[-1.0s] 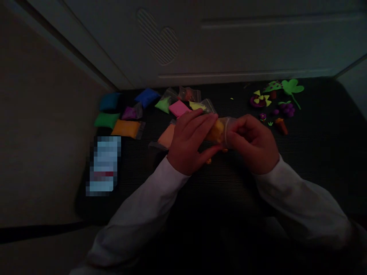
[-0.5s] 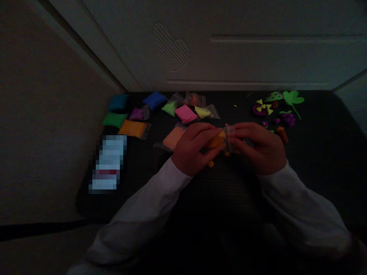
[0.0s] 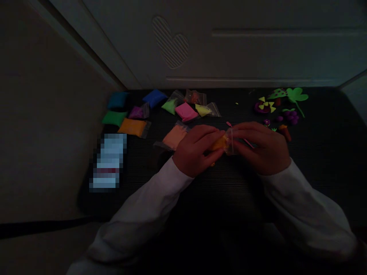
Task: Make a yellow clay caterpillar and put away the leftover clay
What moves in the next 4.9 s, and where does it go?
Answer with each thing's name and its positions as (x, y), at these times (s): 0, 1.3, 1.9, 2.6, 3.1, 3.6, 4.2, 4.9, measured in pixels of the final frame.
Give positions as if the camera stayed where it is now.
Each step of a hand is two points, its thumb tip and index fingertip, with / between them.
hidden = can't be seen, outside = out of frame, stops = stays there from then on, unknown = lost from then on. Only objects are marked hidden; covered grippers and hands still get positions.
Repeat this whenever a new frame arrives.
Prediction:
clear zip bag of yellow clay: (222, 142) (211, 131) (203, 126) (200, 126) stops
tiny pinch of yellow clay: hidden (251, 126) (242, 128) (228, 146) (222, 144) hidden hidden hidden
left hand: (221, 149)/(224, 135) (213, 138)/(211, 123) (205, 133)/(206, 117) (230, 157)/(228, 147) (223, 150)/(222, 139) (212, 135)/(208, 133) (217, 134)/(216, 140) (214, 130)/(226, 140)
right hand: (231, 142)/(227, 136) (252, 130)/(263, 129) (243, 128)/(243, 123) (229, 146)/(232, 142) (229, 146)/(221, 142) (249, 125)/(243, 123) (234, 142)/(232, 132) (230, 145)/(223, 137)

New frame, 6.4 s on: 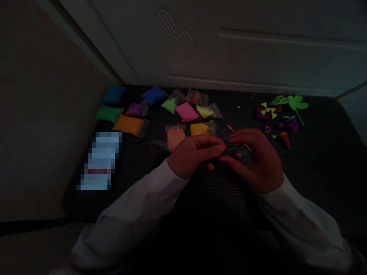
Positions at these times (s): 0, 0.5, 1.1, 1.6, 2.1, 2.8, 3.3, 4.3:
tiny pinch of yellow clay: hidden hidden hidden (227, 144) hidden hidden (263, 123) hidden
left hand: (224, 149)/(225, 148) (224, 145)/(224, 143) (225, 147)/(224, 146) (226, 149)/(226, 144) (222, 143)/(220, 141) (242, 179)/(237, 175) (235, 165)/(236, 164) (208, 146)/(212, 141)
right hand: (224, 159)/(229, 144) (229, 156)/(230, 145) (229, 154)/(229, 145) (232, 152)/(229, 142) (247, 141)/(246, 141) (261, 130)/(259, 125) (264, 127)/(261, 123) (264, 124)/(256, 124)

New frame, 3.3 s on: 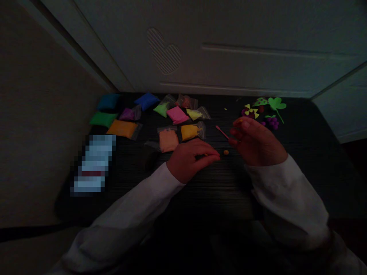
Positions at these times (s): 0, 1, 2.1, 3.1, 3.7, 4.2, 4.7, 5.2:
yellow clay caterpillar head with eyes: (200, 163) (200, 163) (200, 163) (207, 148) (210, 155) stops
left hand: (220, 159)/(221, 159) (196, 144)/(201, 140) (195, 147)/(196, 142) (206, 156)/(209, 143) (208, 163)/(213, 148) (208, 164)/(214, 149) (208, 165)/(215, 147) (209, 163)/(217, 146)
right hand: (241, 124)/(239, 121) (241, 121)/(236, 122) (237, 124)/(234, 125) (236, 139)/(228, 131) (229, 170)/(215, 149) (229, 167)/(212, 148) unknown

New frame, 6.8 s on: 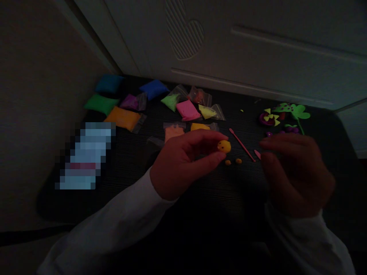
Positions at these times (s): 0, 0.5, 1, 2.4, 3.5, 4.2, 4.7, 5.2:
yellow clay caterpillar head with eyes: (224, 147) (220, 140) (223, 144) (230, 155) stops
small yellow clay ball: hidden (217, 159) (240, 154) stops
left hand: (228, 158)/(231, 141) (223, 149)/(222, 133) (225, 156)/(228, 137) (227, 164)/(235, 149) (230, 165)/(237, 150) (229, 165)/(234, 150) (230, 166)/(236, 149) (229, 165)/(234, 152)
right hand: (252, 159)/(250, 146) (220, 162)/(218, 151) (238, 165)/(239, 151) (238, 167)/(241, 155) (239, 167)/(241, 152) (238, 168)/(238, 152) (237, 168)/(238, 150) (237, 169)/(238, 149)

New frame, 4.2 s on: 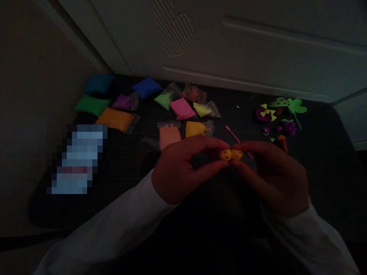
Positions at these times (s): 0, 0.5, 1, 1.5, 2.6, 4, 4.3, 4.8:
yellow clay caterpillar head with eyes: (225, 154) (225, 154) (224, 156) (214, 157) (208, 157) stops
small yellow clay ball: (236, 154) (237, 154) (236, 155) (220, 158) (215, 157) stops
left hand: (224, 164)/(228, 149) (224, 165)/(231, 147) (224, 164)/(229, 150) (213, 161)/(216, 155) (202, 152)/(200, 151) (223, 157)/(222, 157) (219, 149)/(217, 149) (222, 151)/(220, 151)
right hand: (233, 166)/(233, 150) (233, 167)/(232, 148) (233, 168)/(232, 147) (247, 146)/(253, 122) (242, 147)/(244, 127) (229, 165)/(223, 160) (239, 161)/(239, 158) (235, 155)/(231, 150)

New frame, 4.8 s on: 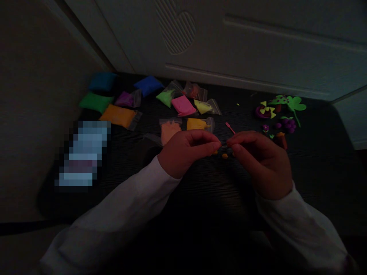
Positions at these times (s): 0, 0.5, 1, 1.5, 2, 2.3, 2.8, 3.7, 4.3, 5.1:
left hand: (222, 145)/(220, 145) (222, 147)/(221, 146) (214, 138)/(211, 139) (207, 144)/(206, 144) (204, 143)/(204, 143) (203, 143)/(206, 142) (221, 144)/(226, 150) (223, 156)/(224, 158) (219, 147)/(225, 147) (223, 142)/(223, 146)
right hand: (234, 149)/(231, 144) (225, 155)/(228, 148) (228, 157)/(237, 150) (232, 152)/(236, 149) (236, 146)/(233, 141) (232, 148)/(232, 143) (224, 156)/(223, 154) (221, 161)/(224, 155) (231, 154)/(232, 147) (229, 154)/(228, 147)

